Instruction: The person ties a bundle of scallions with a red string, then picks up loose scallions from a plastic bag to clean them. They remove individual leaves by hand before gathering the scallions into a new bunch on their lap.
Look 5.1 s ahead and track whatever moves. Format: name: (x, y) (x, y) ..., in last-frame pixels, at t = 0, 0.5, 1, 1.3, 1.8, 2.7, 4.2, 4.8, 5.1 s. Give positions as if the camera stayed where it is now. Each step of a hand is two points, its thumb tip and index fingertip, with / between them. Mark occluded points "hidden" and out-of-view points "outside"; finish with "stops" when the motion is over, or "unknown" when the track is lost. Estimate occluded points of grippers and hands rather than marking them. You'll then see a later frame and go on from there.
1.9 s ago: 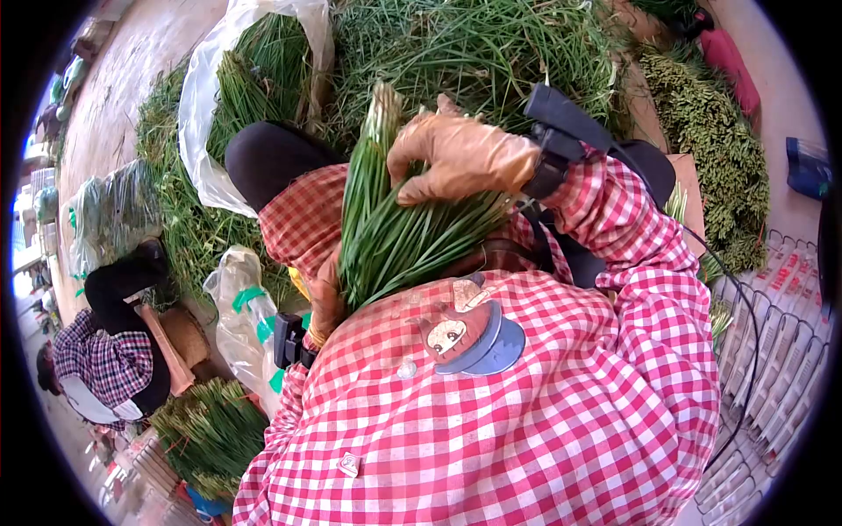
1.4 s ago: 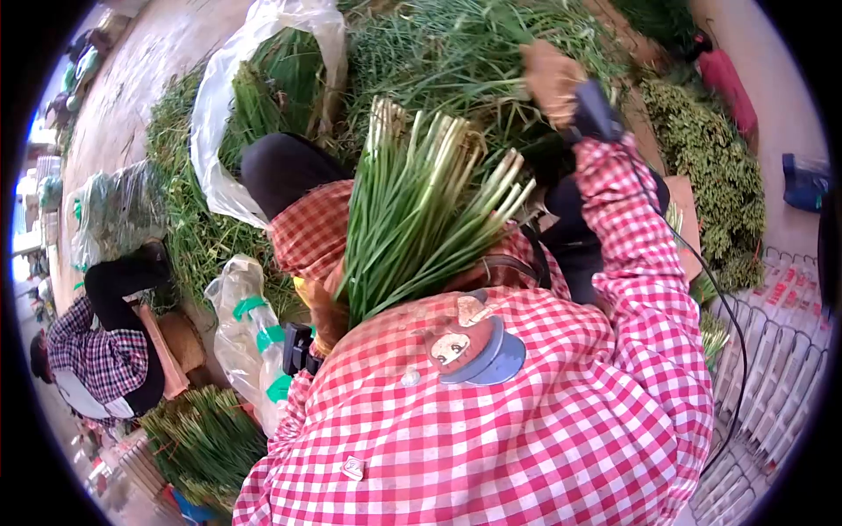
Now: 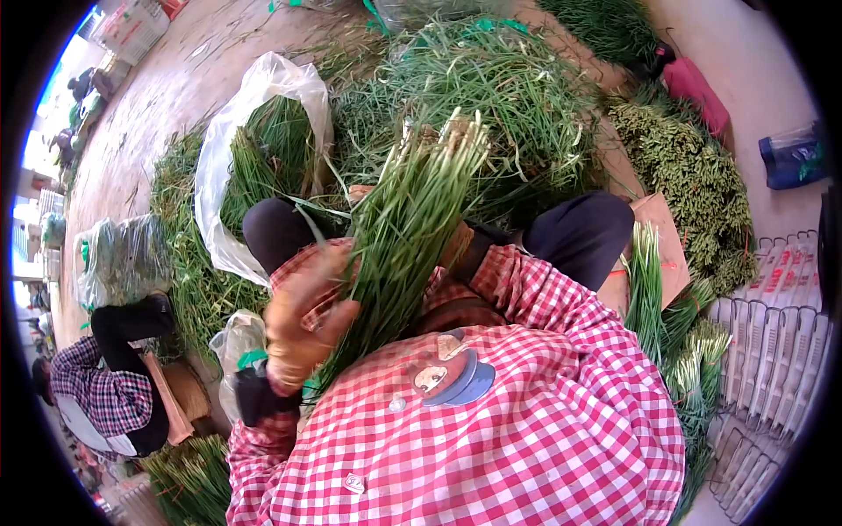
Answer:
bunch of green scallions: (401, 237) (424, 250) (363, 247) (367, 262) (346, 258) (343, 264) (353, 252) stops
left hand: (362, 317)/(333, 248) (380, 331)/(401, 290) (358, 336)/(367, 302) (332, 338)/(350, 310) (332, 346)/(359, 300) (338, 353)/(335, 314) (339, 322)/(334, 302) (340, 327)/(337, 305) (350, 328)/(348, 297)
right hand: (401, 206)/(369, 190) (433, 93)/(397, 110) (394, 258)/(395, 199) (394, 183)/(399, 191) (493, 149)/(513, 134) (478, 156)/(494, 145) (452, 181)/(455, 164) (430, 213)/(437, 183) (422, 229)/(411, 191)

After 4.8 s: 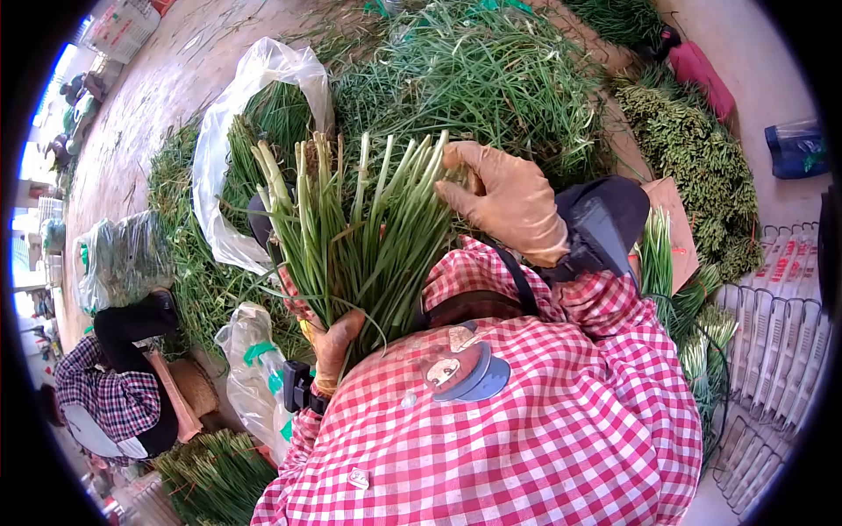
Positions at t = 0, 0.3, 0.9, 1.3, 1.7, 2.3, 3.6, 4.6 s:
bunch of green scallions: (362, 246) (362, 243) (370, 239) (377, 240) (366, 241) (371, 230) (395, 240) (407, 242)
left hand: (347, 320)/(344, 296) (358, 322)/(355, 289) (342, 303)/(373, 276) (344, 304)/(370, 277) (341, 312)/(365, 286) (366, 306)/(360, 286) (365, 296)/(373, 282) (363, 290)/(372, 270)
right hand: (441, 200)/(448, 168) (433, 217)/(421, 176) (488, 134)/(505, 119) (477, 202)/(466, 211) (505, 135)/(509, 118) (413, 237)/(402, 234) (517, 58)/(509, 55) (445, 130)/(441, 125)

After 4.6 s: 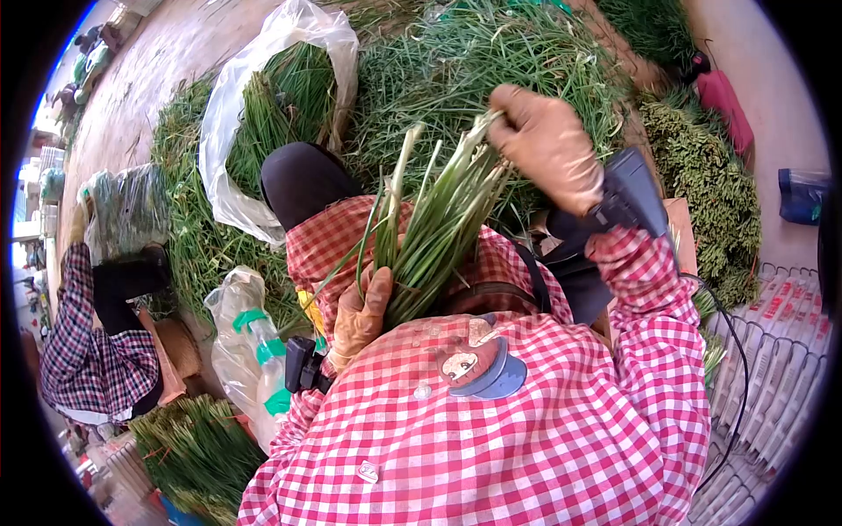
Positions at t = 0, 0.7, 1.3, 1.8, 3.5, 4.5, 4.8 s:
bunch of green scallions: (434, 230) (451, 264) (442, 265) (426, 237) (421, 216) (412, 232) (406, 225)
left hand: (384, 275)/(392, 254) (413, 287)/(415, 266) (441, 302)/(405, 237) (390, 275)/(395, 258) (374, 279)/(381, 268) (361, 269)/(380, 264) (357, 265)/(380, 258)
right hand: (493, 121)/(488, 116) (415, 250)/(430, 222) (425, 227)/(427, 211) (511, 119)/(524, 110) (573, 26)/(564, 31) (542, 99)/(541, 95) (509, 132)/(520, 104)

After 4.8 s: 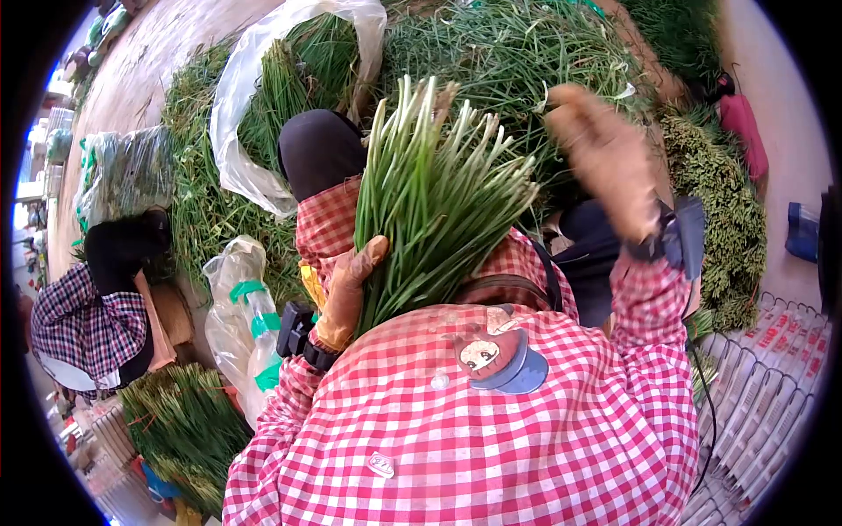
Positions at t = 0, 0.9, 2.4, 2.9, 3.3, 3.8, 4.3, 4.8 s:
bunch of green scallions: (428, 204) (438, 208) (472, 208) (427, 217) (448, 206) (421, 195) (434, 198) (423, 208)
left hand: (372, 240)/(395, 236) (383, 249)/(404, 244) (409, 262)/(431, 257) (334, 243)/(376, 236) (369, 238)/(395, 230) (366, 249)/(392, 243) (384, 258)/(397, 245) (390, 259)/(406, 247)
right hand: (550, 118)/(560, 94) (696, 40)/(682, 27) (527, 131)/(527, 127) (515, 189)/(488, 181) (519, 160)/(498, 150) (488, 191)/(485, 183) (624, 103)/(615, 105) (428, 241)/(427, 157)

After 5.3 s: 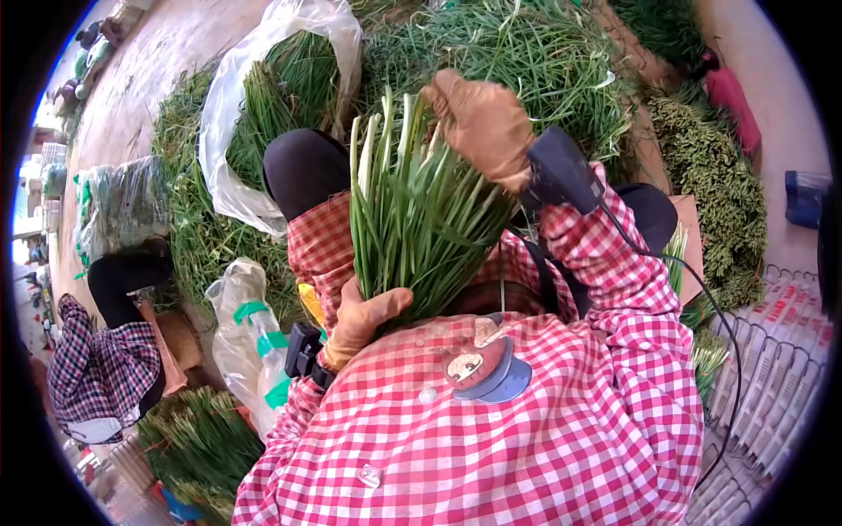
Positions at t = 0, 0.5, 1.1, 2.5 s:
bunch of green scallions: (418, 217) (396, 219) (383, 217) (403, 238)
left hand: (388, 283)/(396, 267) (339, 267)/(379, 252) (361, 286)/(379, 270) (338, 255)/(374, 245)
right hand: (436, 79)/(442, 93) (569, 34)/(577, 22) (395, 218)/(416, 172) (473, 148)/(472, 143)

